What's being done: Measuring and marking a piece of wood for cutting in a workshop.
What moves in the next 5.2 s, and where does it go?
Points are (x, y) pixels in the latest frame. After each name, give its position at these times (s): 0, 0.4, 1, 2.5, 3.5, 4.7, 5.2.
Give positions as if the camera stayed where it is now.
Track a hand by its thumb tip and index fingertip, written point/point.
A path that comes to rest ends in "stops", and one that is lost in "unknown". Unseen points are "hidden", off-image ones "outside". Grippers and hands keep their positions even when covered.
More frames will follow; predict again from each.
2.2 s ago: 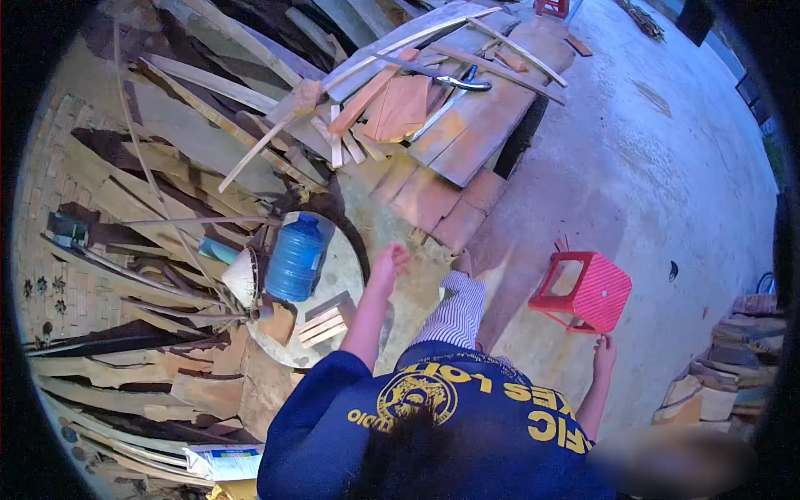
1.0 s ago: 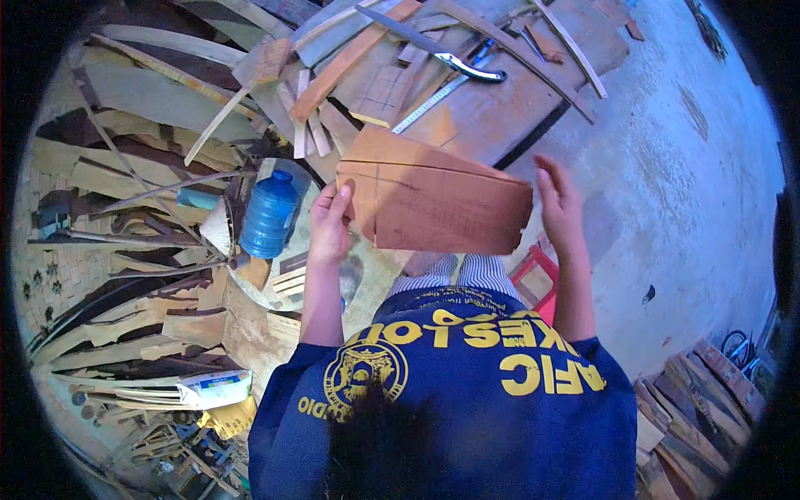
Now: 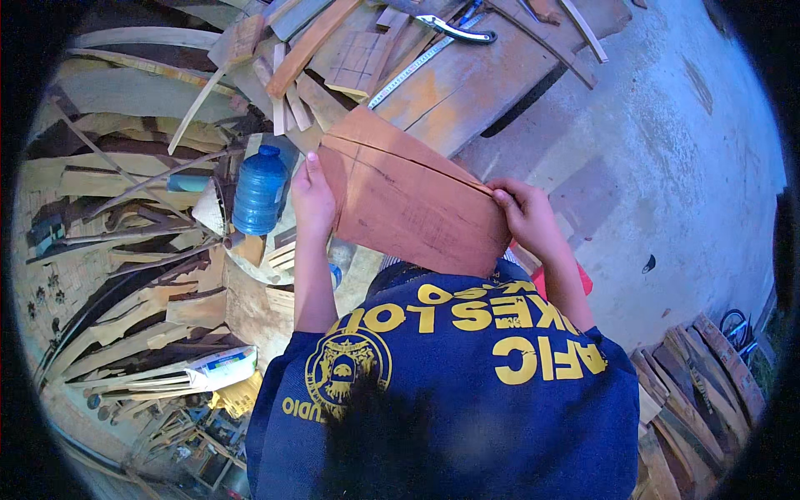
wide reddish wooden board: (412, 200) (410, 199) (407, 204) (433, 188) (409, 223) (401, 212) (409, 213)
narrow wedge-shaped wood offcut: hidden hidden hidden (474, 154) (531, 188) (479, 88) (479, 88)
left hand: (310, 152)/(326, 157) (308, 154)/(325, 155) (300, 159)/(324, 155) (442, 146)/(422, 125) (309, 187)/(324, 178) (347, 155)/(340, 176) (344, 151)/(348, 159)
right hand: (499, 192)/(492, 188) (503, 194)/(498, 190) (504, 206)/(497, 200) (463, 85)/(458, 117) (545, 116)/(520, 133) (442, 157)/(437, 178) (485, 210)/(477, 197)

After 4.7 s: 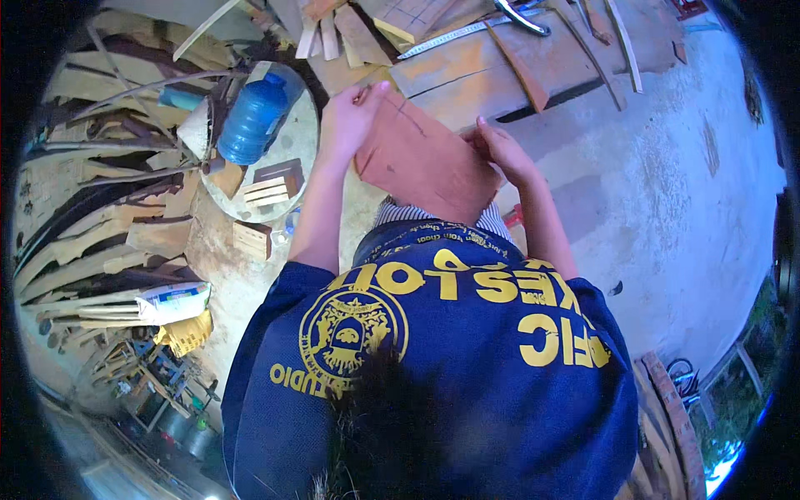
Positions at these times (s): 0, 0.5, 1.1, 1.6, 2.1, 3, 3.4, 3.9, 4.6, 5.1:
wide reddish wooden board: (425, 160) (427, 164) (430, 172) (451, 147) (472, 113) (348, 178) (340, 243) (372, 244) (374, 210) (394, 190)
narrow wedge-shaped wood offcut: (519, 69) (519, 69) (519, 69) (519, 69) (519, 69) (519, 69) (519, 69) (518, 66) (551, 70) (536, 56)
curved hand saw: (512, 12) (512, 12) (512, 12) (512, 12) (512, 12) (512, 12) (512, 12) (512, 12) (512, 12) outside
left hand: (383, 88)/(366, 109) (378, 86)/(375, 96) (363, 100)/(369, 110) (377, 81)/(389, 84) (412, 103)/(415, 51) (309, 171)/(326, 154) (321, 232)/(336, 217) (362, 290)/(372, 277) (360, 204)/(372, 198) (350, 189)/(364, 176)
right hand: (476, 121)/(461, 141) (501, 185)/(493, 171) (509, 198)/(505, 179) (524, 180)/(525, 167) (528, 188)/(522, 174) (500, 203)/(500, 198) (524, 178)/(525, 174) (528, 101)/(540, 90) (568, 101)/(576, 89) (531, 42)/(538, 26)

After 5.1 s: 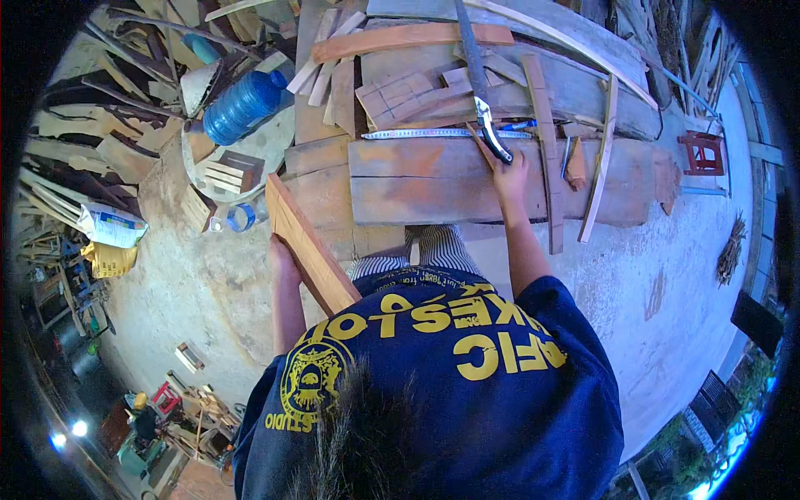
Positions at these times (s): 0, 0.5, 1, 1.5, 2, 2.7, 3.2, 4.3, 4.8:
wide reddish wooden board: (309, 247) (302, 249) (306, 238) (307, 221) (310, 215) (355, 206) (384, 138) (415, 195) (419, 207)
curved hand saw: (479, 94) (478, 81) (500, 96) (485, 145) (473, 216) (485, 211) (510, 187) (552, 232) (553, 228)
left hand: (273, 233)/(292, 224) (267, 240)/(285, 229) (271, 228)/(288, 218) (276, 207)/(293, 199) (279, 201)/(295, 196) (354, 160)/(347, 169) (405, 86)/(387, 100) (445, 148)/(433, 152) (449, 178)/(436, 178)
right hand: (499, 161)/(515, 149) (476, 140)/(497, 126) (492, 169)/(495, 168) (498, 242)/(499, 240) (487, 283)/(486, 280) (497, 275)/(499, 273) (504, 283)/(504, 284) (505, 301)/(504, 298) (506, 297)/(507, 294)

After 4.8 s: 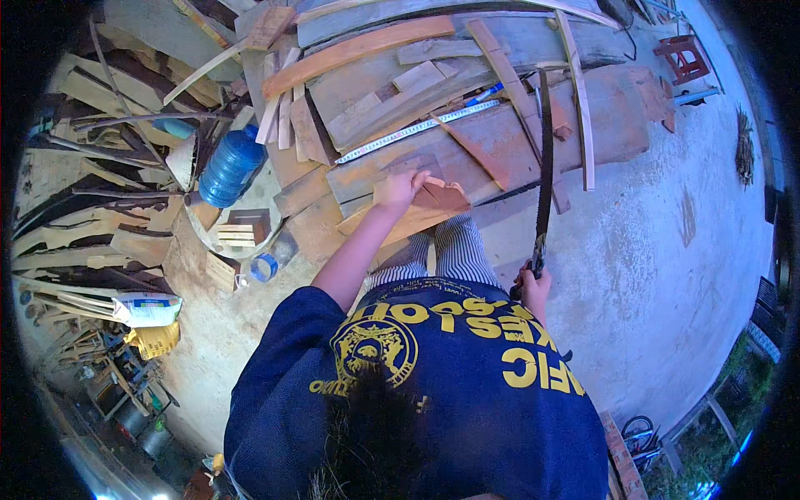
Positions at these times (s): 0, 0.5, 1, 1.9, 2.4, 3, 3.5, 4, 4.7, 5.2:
wide reddish wooden board: (410, 210) (415, 187) (410, 190) (417, 188) (414, 194) (418, 191) (412, 194) (414, 186) (461, 259) (457, 238)
curved hand saw: (544, 187) (525, 183) (486, 214) (489, 241) (476, 227) (475, 225) (503, 228) (530, 232) (511, 184) (534, 99)
left hand: (428, 173)/(417, 176) (448, 152)/(431, 150) (429, 161)/(412, 156) (433, 158)/(424, 156) (438, 159)/(430, 158) (434, 159)/(427, 159) (427, 157)/(419, 155) (426, 156)/(421, 153) (466, 256)/(467, 244) (344, 149)/(337, 144)
right hand: (524, 271)/(524, 267) (519, 271)/(518, 269) (513, 287)/(518, 277) (514, 318)/(520, 309) (496, 294)/(502, 286) (499, 306)/(505, 297) (511, 317)/(517, 308) (527, 315)/(530, 318) (504, 292)/(522, 275) (502, 251)/(524, 245)

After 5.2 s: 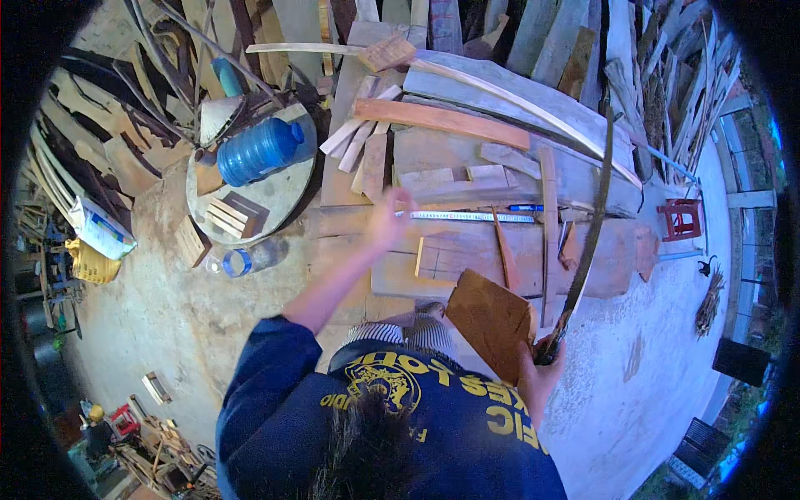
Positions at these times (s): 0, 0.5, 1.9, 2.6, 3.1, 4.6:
wide reddish wooden board: (490, 322) (489, 318) (499, 365) (495, 353) (389, 308) (341, 273)
curved hand saw: (590, 244) (607, 275) (586, 342) (613, 327) (397, 201) (417, 296)
thick wood block with wavy grain: (386, 52) (389, 54) (445, 262) (457, 263) (446, 261) (446, 261)
left hand: (415, 206)/(409, 197) (381, 72)/(377, 77) (429, 270)/(414, 236) (452, 276)/(454, 244) (388, 290)/(372, 281) (329, 249)/(312, 255)
right hand: (523, 343)/(539, 344) (512, 349)/(535, 354) (511, 392)/(523, 396) (529, 394)/(544, 392) (427, 291)/(438, 277) (414, 313)/(427, 308)

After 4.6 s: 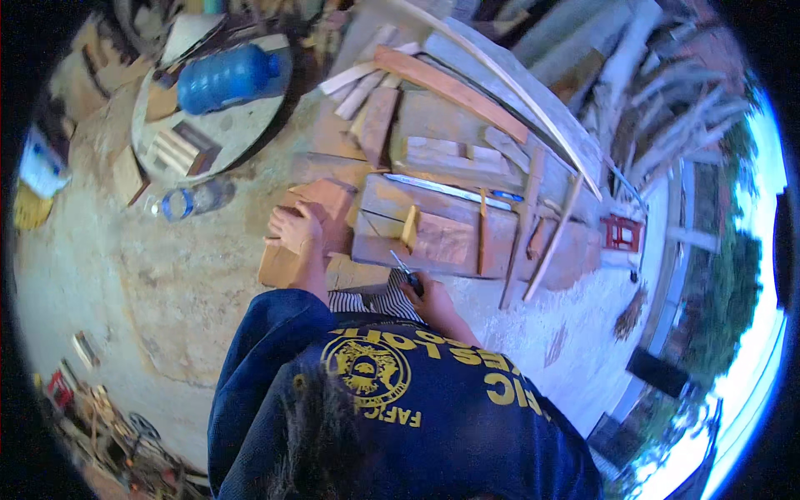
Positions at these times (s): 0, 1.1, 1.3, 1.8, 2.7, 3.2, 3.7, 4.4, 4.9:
wide reddish wooden board: (306, 231) (300, 236) (300, 240) (293, 237) (297, 230) (296, 233) (288, 224) (266, 242) (297, 301)
curved hand saw: (402, 266) (343, 216) (342, 223) (352, 213) (330, 207) (306, 201) (306, 204) (505, 253) (501, 206)
left hand: (296, 203)/(274, 208) (281, 215)/(261, 229) (287, 211)/(267, 221) (291, 213)/(261, 223) (300, 209)/(274, 209) (290, 213)/(263, 212) (266, 206)/(258, 204) (249, 213)/(251, 222) (288, 292)/(302, 307)
right hand: (400, 285)/(410, 279) (404, 268)/(409, 258) (414, 258)/(410, 241) (424, 243)/(419, 225) (374, 231)/(376, 224) (354, 239)/(356, 229) (320, 245)/(325, 235) (483, 281)/(492, 280) (484, 257)/(495, 250)

